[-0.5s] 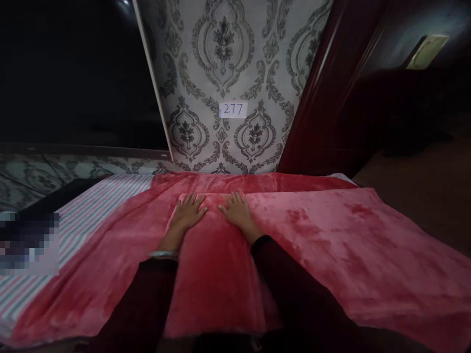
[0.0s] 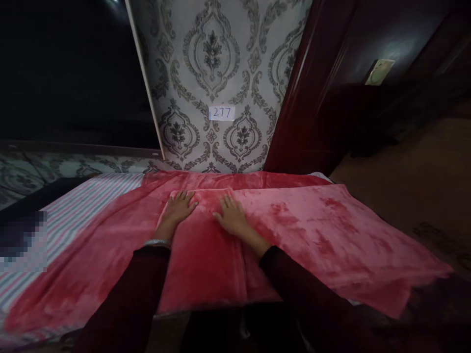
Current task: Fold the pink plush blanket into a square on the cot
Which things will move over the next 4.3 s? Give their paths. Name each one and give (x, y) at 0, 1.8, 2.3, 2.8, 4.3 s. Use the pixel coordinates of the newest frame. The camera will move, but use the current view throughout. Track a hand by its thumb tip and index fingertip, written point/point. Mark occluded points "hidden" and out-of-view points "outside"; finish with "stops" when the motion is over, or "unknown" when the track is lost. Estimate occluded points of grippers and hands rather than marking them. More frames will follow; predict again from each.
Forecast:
pink plush blanket: (261, 245) (248, 234) (252, 232) (256, 231) (264, 238)
right hand: (214, 212)/(220, 198) (386, 254)/(407, 248) unknown

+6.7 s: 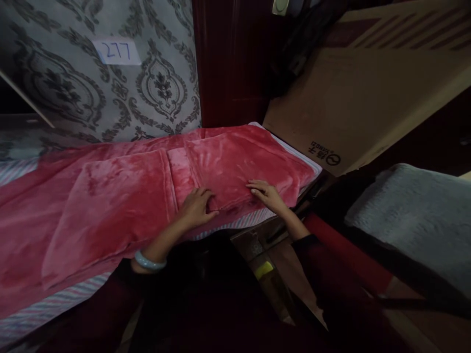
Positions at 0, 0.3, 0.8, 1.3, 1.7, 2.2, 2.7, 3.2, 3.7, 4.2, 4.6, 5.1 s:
left hand: (216, 210)/(216, 196) (216, 207)/(216, 197) (211, 195)/(210, 197) (207, 180)/(207, 183) (207, 180)/(209, 181) (218, 197)/(216, 182) (203, 192)/(206, 192) (204, 195)/(210, 197) (208, 203)/(211, 204) (206, 198)/(210, 203) (205, 197)/(207, 180) (201, 192)/(209, 187)
right hand: (250, 190)/(244, 188) (246, 192)/(242, 186) (246, 191)/(242, 185) (241, 193)/(236, 187) (230, 199)/(223, 198) (225, 189)/(220, 190) (242, 192)/(235, 192) (242, 187)/(236, 187) (239, 185)/(235, 181) (218, 176)/(217, 177) (221, 188)/(215, 187) (221, 192)/(220, 186)

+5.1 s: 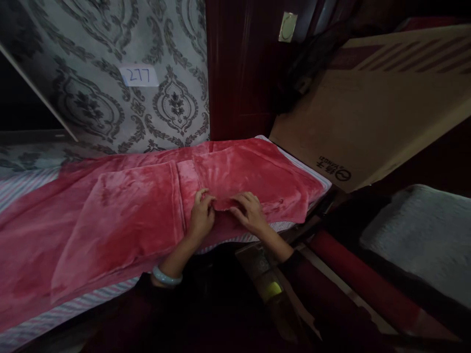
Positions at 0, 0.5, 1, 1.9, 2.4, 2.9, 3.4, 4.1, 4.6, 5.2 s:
left hand: (209, 205)/(217, 200) (210, 206)/(218, 200) (217, 204)/(219, 203) (211, 215)/(221, 211) (209, 217)/(219, 215) (209, 223)/(220, 214) (188, 228)/(183, 209) (178, 238)/(183, 220) (191, 246)/(191, 220) (183, 205)/(177, 190)
right hand: (229, 206)/(228, 200) (227, 205)/(226, 200) (228, 203)/(228, 200) (264, 201)/(259, 202) (249, 207)/(243, 196) (221, 222)/(216, 206) (217, 224)/(211, 206) (222, 224)/(208, 211) (211, 231)/(206, 209) (201, 222)/(202, 204)

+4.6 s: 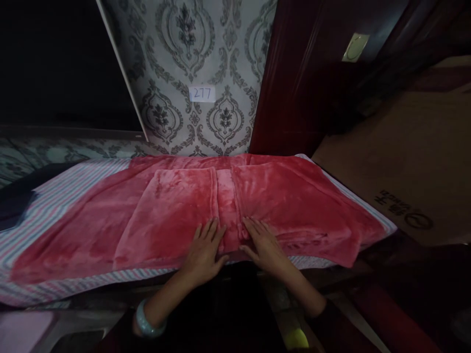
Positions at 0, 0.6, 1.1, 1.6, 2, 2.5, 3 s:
left hand: (222, 253)/(225, 227) (218, 209)/(214, 194) (210, 182)/(211, 174) (209, 171)/(208, 172) (221, 168)/(222, 161) (239, 179)/(237, 171) (249, 180)/(246, 172)
right hand: (243, 243)/(241, 220) (233, 231)/(236, 213) (206, 225)/(203, 209) (211, 230)/(201, 212) (234, 213)/(232, 200) (231, 235)/(229, 214) (232, 230)/(232, 209)

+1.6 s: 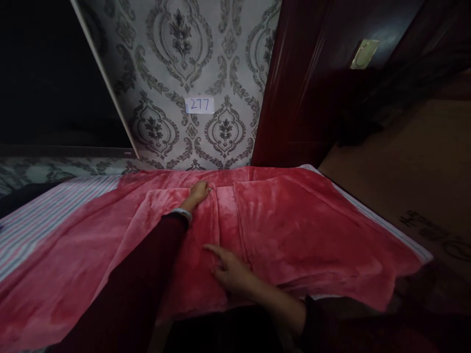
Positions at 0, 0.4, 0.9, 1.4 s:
left hand: (209, 188)/(208, 189) (223, 185)/(223, 177) (243, 197)/(240, 187) (254, 200)/(251, 189)
right hand: (213, 271)/(201, 245) (242, 249)/(237, 229) (239, 277)/(235, 246) (239, 272)/(238, 241)

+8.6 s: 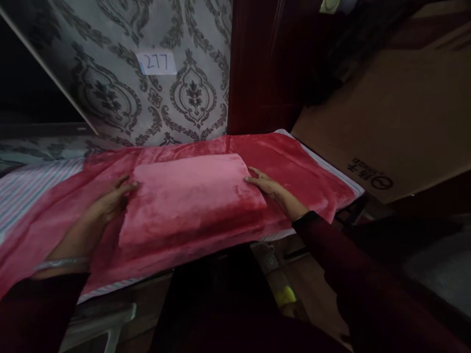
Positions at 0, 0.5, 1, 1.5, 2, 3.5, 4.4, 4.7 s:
right hand: (242, 178)/(245, 167) (248, 188)/(250, 174) (200, 197)/(200, 182) (200, 198)/(200, 183) (237, 194)/(236, 183) (182, 179)/(178, 169) (148, 183)/(146, 178) (146, 182)/(145, 174)

